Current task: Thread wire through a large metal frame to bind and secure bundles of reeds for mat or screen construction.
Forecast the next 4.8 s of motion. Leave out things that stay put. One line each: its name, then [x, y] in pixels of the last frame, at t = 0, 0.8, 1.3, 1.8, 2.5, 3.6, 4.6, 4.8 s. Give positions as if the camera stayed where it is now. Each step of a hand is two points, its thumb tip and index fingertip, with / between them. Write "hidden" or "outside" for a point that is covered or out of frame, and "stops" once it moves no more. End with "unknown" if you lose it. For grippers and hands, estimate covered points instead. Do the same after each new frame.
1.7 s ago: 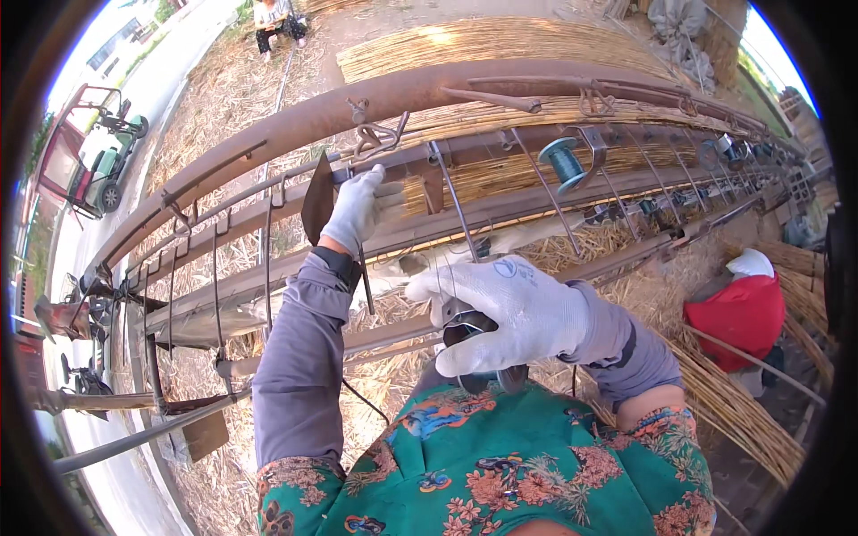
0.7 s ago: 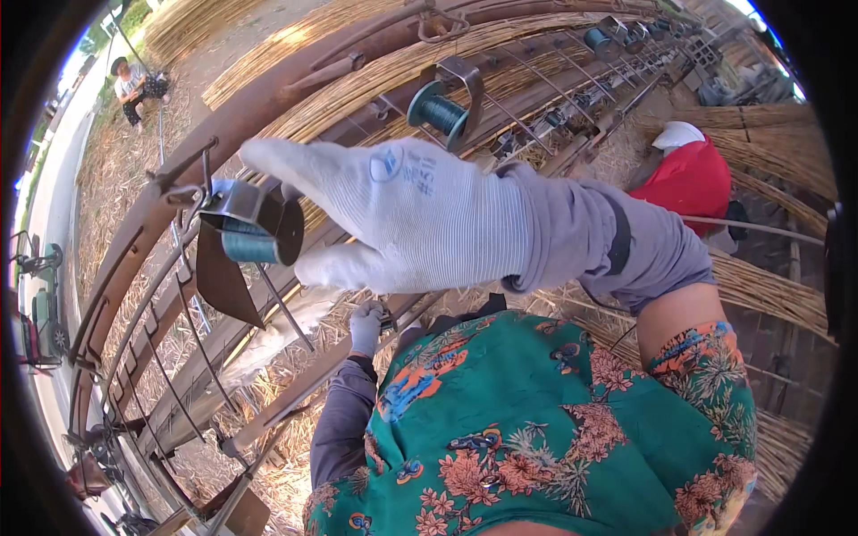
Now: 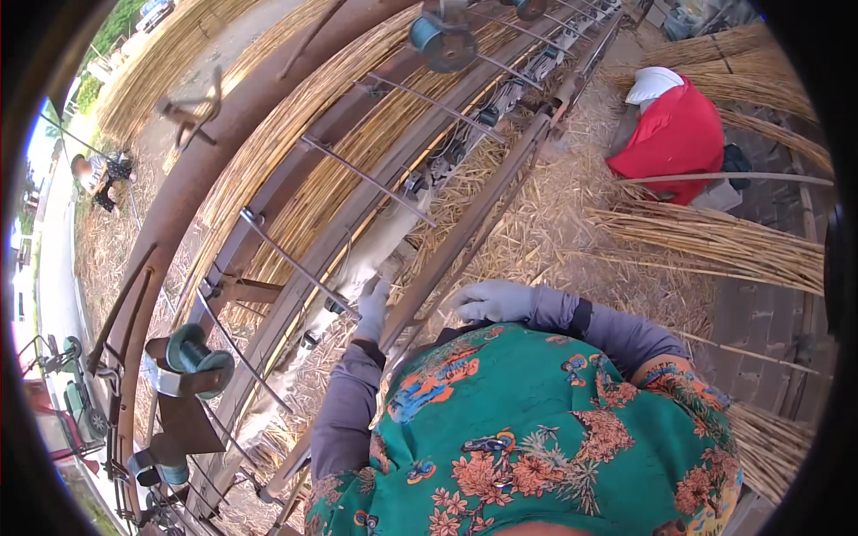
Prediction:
left hand: [385, 278]/[380, 276] [418, 202]/[415, 204] [411, 221]/[407, 230] [482, 153]/[476, 161] [506, 98]/[495, 104] [534, 86]/[526, 96] [406, 61]/[378, 58] [405, 50]/[386, 55]
right hand: [461, 313]/[459, 310] [577, 191]/[574, 198] [559, 119]/[557, 129] [578, 97]/[577, 105] [577, 103]/[580, 109] [564, 49]/[566, 49] outside outside

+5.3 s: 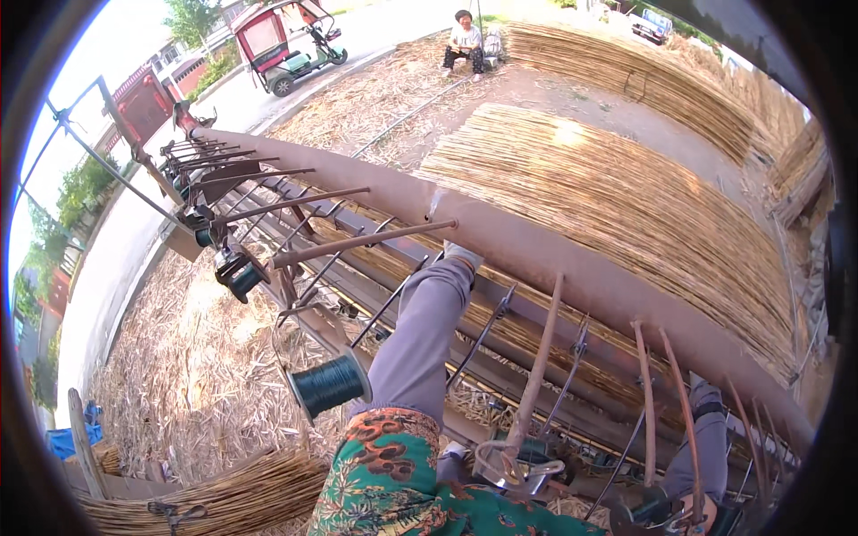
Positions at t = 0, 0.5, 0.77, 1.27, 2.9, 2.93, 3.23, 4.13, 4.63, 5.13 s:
left hand: [487, 233]/[476, 226] [481, 239]/[471, 233] [476, 245]/[466, 238] [476, 247]/[469, 237] [461, 457]/[466, 457] [469, 457]/[474, 456] [532, 483]/[533, 482] unknown
right hand: [691, 353]/[699, 347] [682, 348]/[690, 342] [678, 353]/[685, 348] [675, 360]/[681, 354] outside outside outside outside stops

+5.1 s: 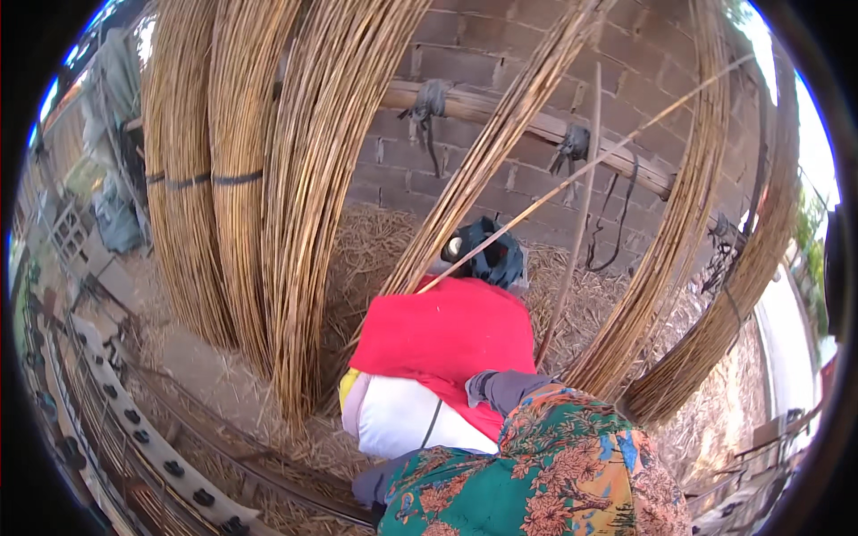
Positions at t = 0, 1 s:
left hand: outside [317, 329]/[321, 322]
right hand: [468, 398]/[475, 389] [486, 148]/[498, 156]

